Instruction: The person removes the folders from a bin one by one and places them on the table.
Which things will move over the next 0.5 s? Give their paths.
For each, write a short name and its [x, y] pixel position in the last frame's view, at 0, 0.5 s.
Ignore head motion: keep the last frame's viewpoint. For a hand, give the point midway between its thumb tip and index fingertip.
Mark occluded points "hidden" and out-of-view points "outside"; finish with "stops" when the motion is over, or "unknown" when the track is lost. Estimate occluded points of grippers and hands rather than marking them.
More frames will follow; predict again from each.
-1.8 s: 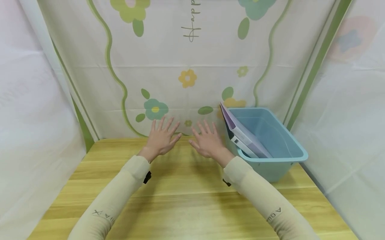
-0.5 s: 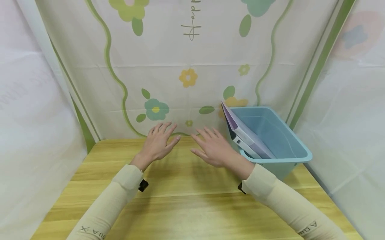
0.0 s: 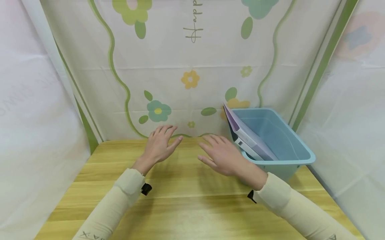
right hand: [198, 151] [206, 160]

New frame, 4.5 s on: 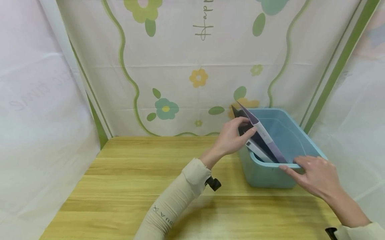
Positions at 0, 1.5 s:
purple folder: [263, 133] [270, 130]
left hand: [255, 125] [265, 116]

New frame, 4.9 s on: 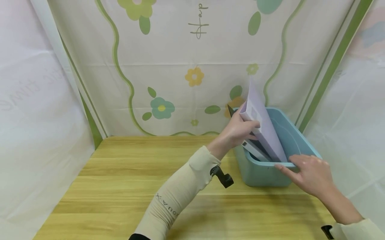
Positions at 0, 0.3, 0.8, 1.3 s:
purple folder: [263, 125] [261, 123] [259, 120] [255, 117]
left hand: [259, 111] [255, 111] [250, 108] [246, 109]

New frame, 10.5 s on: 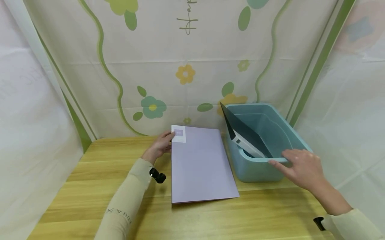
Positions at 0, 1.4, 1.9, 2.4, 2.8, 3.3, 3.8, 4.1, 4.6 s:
left hand: [174, 132] [178, 140] [178, 144] [174, 143] [175, 142] [177, 142] [180, 142] [182, 142] [191, 143]

